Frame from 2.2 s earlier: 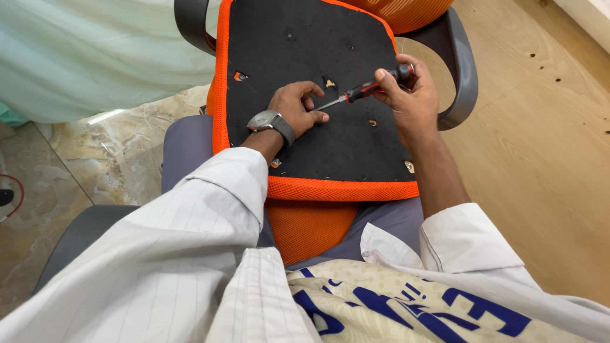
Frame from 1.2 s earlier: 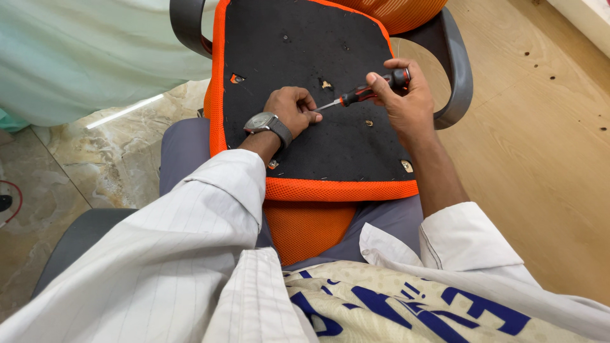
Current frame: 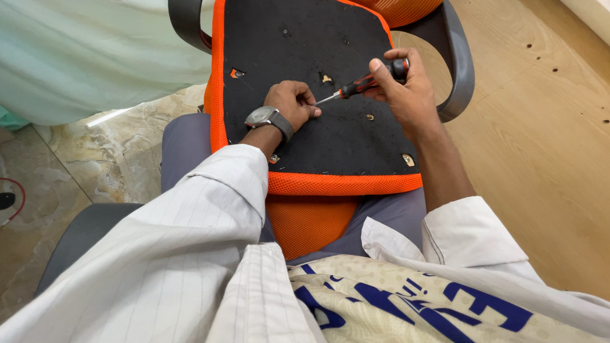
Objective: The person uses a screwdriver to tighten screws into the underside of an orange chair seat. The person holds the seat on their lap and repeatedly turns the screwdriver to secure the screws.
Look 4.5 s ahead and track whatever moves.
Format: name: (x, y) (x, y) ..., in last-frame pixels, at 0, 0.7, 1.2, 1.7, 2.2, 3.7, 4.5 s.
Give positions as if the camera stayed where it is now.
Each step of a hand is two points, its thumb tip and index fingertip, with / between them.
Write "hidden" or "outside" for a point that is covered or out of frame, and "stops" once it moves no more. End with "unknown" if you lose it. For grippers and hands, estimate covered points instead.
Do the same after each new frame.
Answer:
right hand: (375, 67)/(386, 58) (385, 79)/(389, 55) (387, 75)/(389, 59) (384, 74)/(387, 59) stops

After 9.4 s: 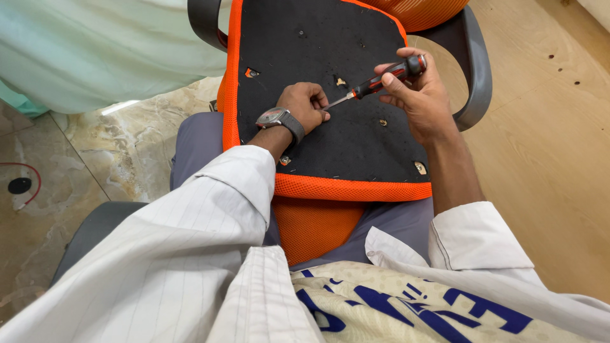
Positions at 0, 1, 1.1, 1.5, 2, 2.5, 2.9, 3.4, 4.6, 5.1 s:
red and black screwdriver: (376, 84) (371, 74) (371, 71) (367, 70) (368, 66) (364, 69) (365, 70) (368, 72) (379, 87) (377, 82)
left hand: (328, 117)/(324, 109) (332, 112)/(329, 105) (339, 104)/(331, 101) (350, 100)/(339, 87) (335, 103)/(329, 93) (335, 108)/(331, 104) (333, 106)/(332, 105) (333, 107)/(332, 103) (335, 111)/(334, 103) (331, 111)/(330, 105)
right hand: (387, 75)/(401, 52) (371, 71)/(377, 53) (372, 72)/(379, 51) (367, 66)/(377, 33) (367, 68)/(389, 22) (371, 59)/(387, 21) (369, 54)/(388, 30) (377, 59)/(395, 40) (385, 72)/(399, 65) (387, 70)/(398, 54)

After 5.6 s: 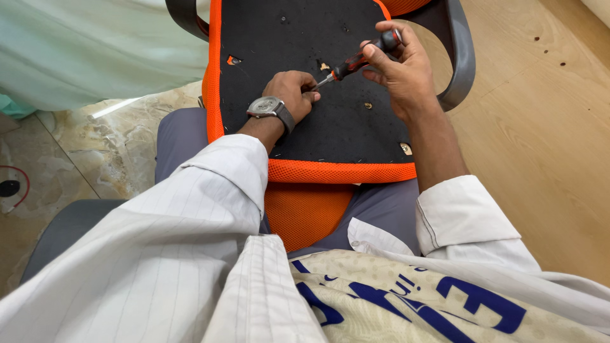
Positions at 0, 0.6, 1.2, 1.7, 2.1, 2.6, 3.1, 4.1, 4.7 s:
red and black screwdriver: (356, 62) (356, 66) (357, 65) (356, 62) (357, 66) (358, 77) (357, 74) stops
right hand: (367, 48)/(378, 30) (363, 44)/(377, 50) (363, 46)/(379, 45) (367, 45)/(383, 33) (370, 56)/(381, 40) (374, 71)/(380, 49) (373, 68)/(384, 31) (382, 58)/(391, 35) (371, 64)/(386, 37)

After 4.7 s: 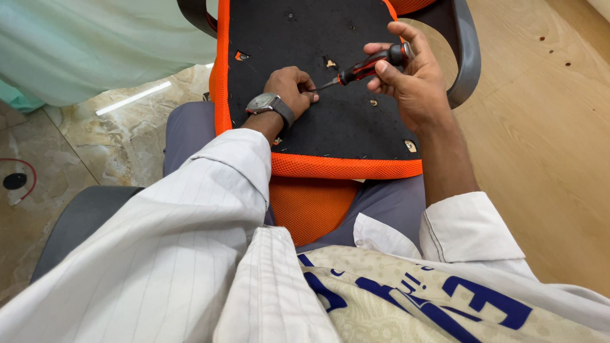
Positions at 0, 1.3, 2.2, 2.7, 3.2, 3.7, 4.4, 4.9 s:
right hand: (378, 61)/(393, 34) (369, 48)/(387, 48) (372, 43)/(384, 31) (375, 45)/(385, 26) (376, 49)/(385, 30) (378, 53)/(388, 30) (369, 48)/(387, 53) (372, 53)/(385, 41)

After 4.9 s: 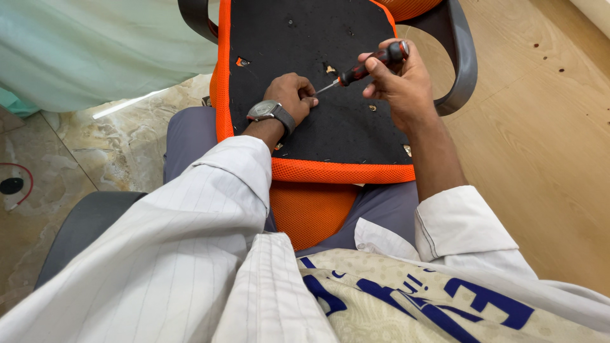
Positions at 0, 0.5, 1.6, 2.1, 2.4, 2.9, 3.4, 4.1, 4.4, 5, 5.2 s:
right hand: (372, 59)/(383, 47) (373, 63)/(382, 40) (373, 53)/(378, 39) (381, 53)/(387, 33) (368, 45)/(373, 37) (371, 51)/(379, 44) (371, 52)/(376, 38) (362, 49)/(372, 50) (377, 67)/(384, 45) (382, 60)/(391, 48) (374, 52)/(384, 55)

